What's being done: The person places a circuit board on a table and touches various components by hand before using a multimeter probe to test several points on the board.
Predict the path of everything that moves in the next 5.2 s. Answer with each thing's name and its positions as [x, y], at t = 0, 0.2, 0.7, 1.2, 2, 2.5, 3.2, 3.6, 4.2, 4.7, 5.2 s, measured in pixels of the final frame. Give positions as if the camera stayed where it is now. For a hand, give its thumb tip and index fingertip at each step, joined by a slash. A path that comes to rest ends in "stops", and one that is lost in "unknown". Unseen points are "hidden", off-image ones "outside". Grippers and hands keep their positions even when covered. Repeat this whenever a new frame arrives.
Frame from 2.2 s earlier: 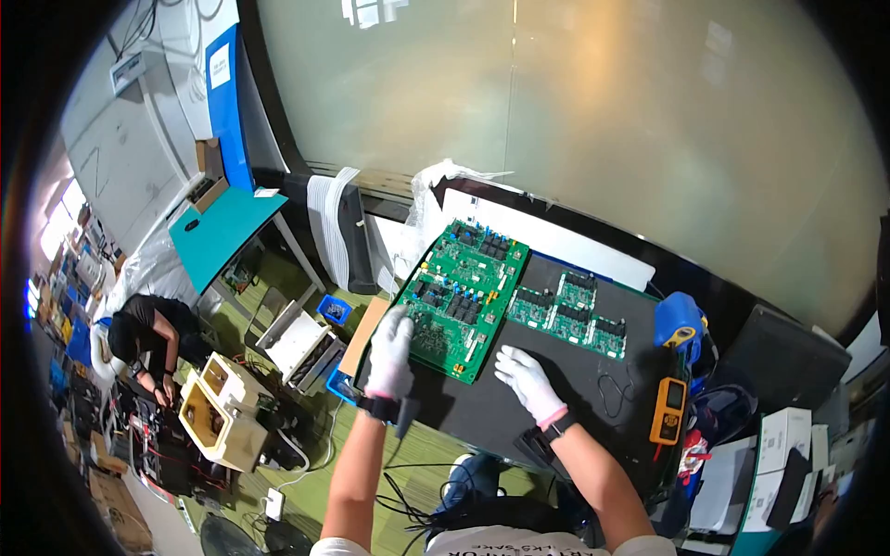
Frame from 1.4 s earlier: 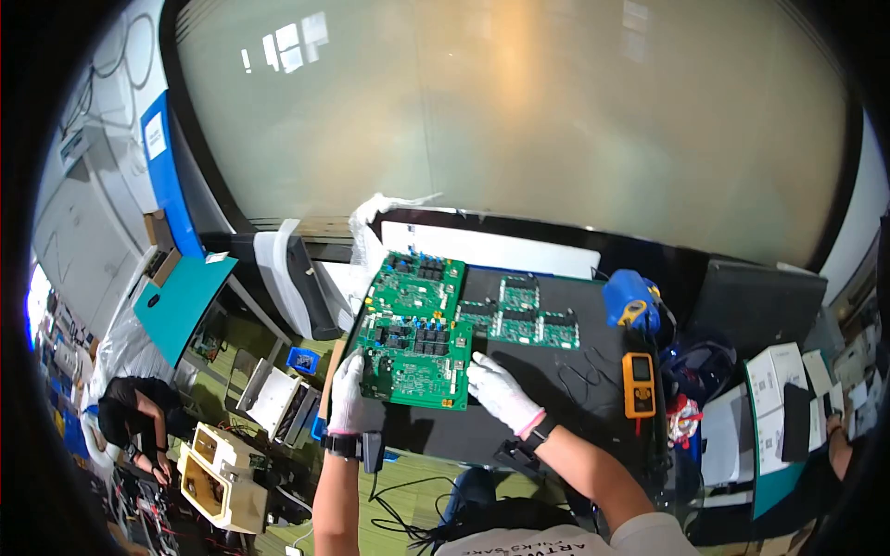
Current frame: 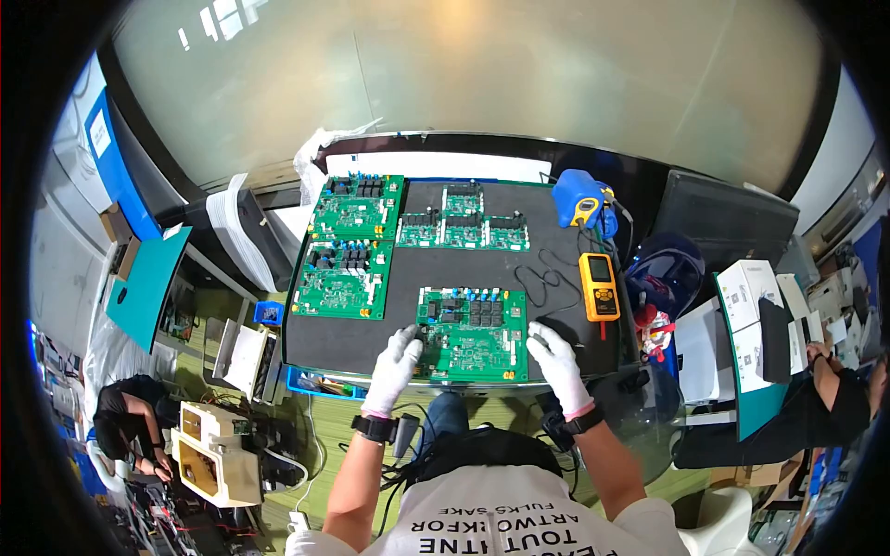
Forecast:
black test probe with cable: [549, 321] [549, 321] [549, 321] [549, 321] [549, 321] [549, 321] [549, 321] [549, 321] [573, 334] [567, 311] [521, 280]
left hand: [417, 345]/[413, 328] [410, 331]/[408, 315] [435, 321]/[429, 297] [433, 323]/[429, 299] [397, 346]/[412, 328] [407, 381]/[416, 355] [407, 382]/[416, 355] unknown
right hand: [528, 343]/[532, 325] [559, 340]/[566, 323] [564, 349]/[568, 338] [566, 347]/[568, 335] [568, 348]/[569, 337] [568, 346]/[570, 336] [566, 346]/[570, 337] [568, 347]/[571, 334] [571, 343]/[573, 330] [559, 319]/[548, 316] [522, 294]/[513, 295]

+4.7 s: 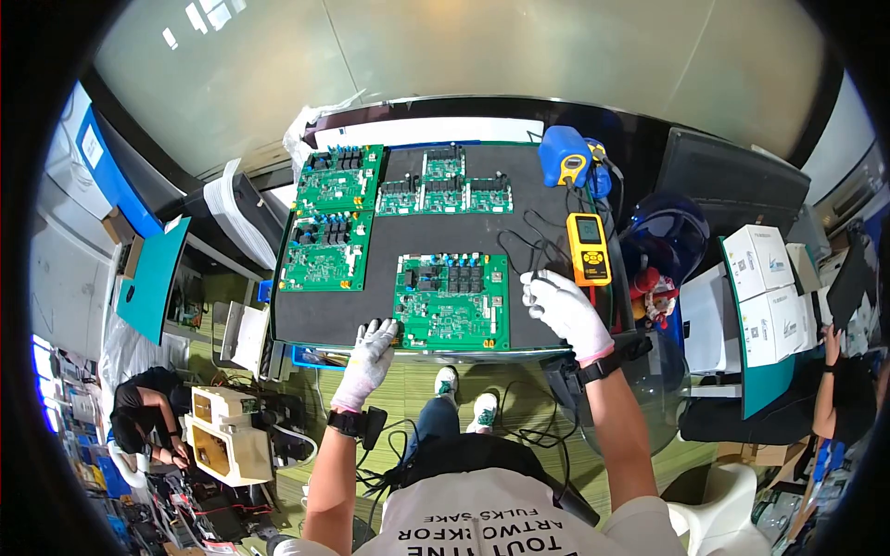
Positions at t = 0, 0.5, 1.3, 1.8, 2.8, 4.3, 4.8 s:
black test probe with cable: [533, 277] [493, 248] [415, 221] [414, 226] [413, 228] [417, 221] [405, 222]
left hand: [388, 350]/[395, 325] [389, 352]/[394, 325] [394, 278]/[394, 253] [395, 280]/[394, 253] [396, 281]/[395, 254] [395, 281]/[394, 252] [391, 248]/[390, 250]
right hand: [534, 285]/[523, 282] [487, 259]/[479, 260] [400, 231]/[410, 236] [400, 236]/[416, 240] [401, 238]/[414, 242] [401, 231]/[409, 238] [384, 234]/[401, 243]

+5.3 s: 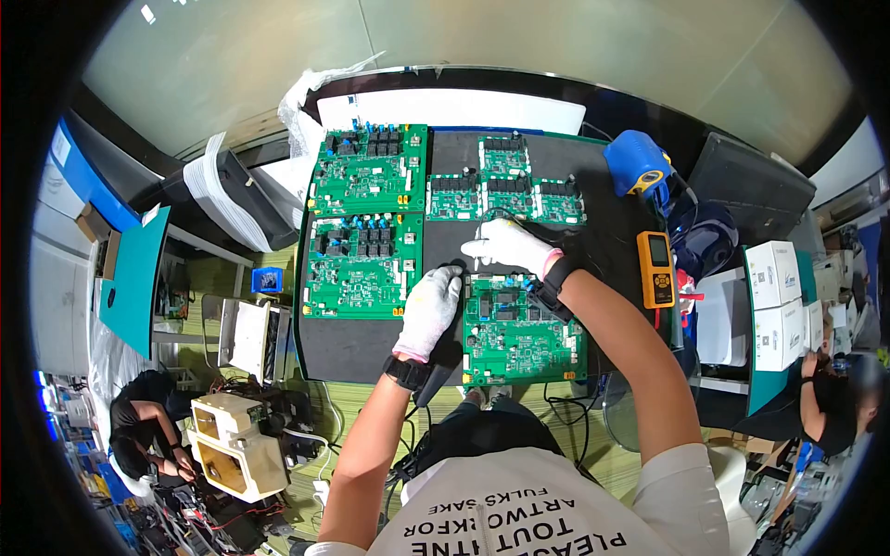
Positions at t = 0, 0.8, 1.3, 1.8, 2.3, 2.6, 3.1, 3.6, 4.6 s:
black test probe with cable: [478, 235] [483, 239] [469, 261] [472, 245] [479, 241] stops
left hand: [457, 278]/[457, 271] [462, 295]/[461, 270] [468, 274]/[463, 275] [465, 275]/[460, 271] [461, 289]/[459, 271] [459, 291]/[459, 272] [459, 290]/[458, 271] [460, 293]/[459, 273] [469, 299]/[464, 276]

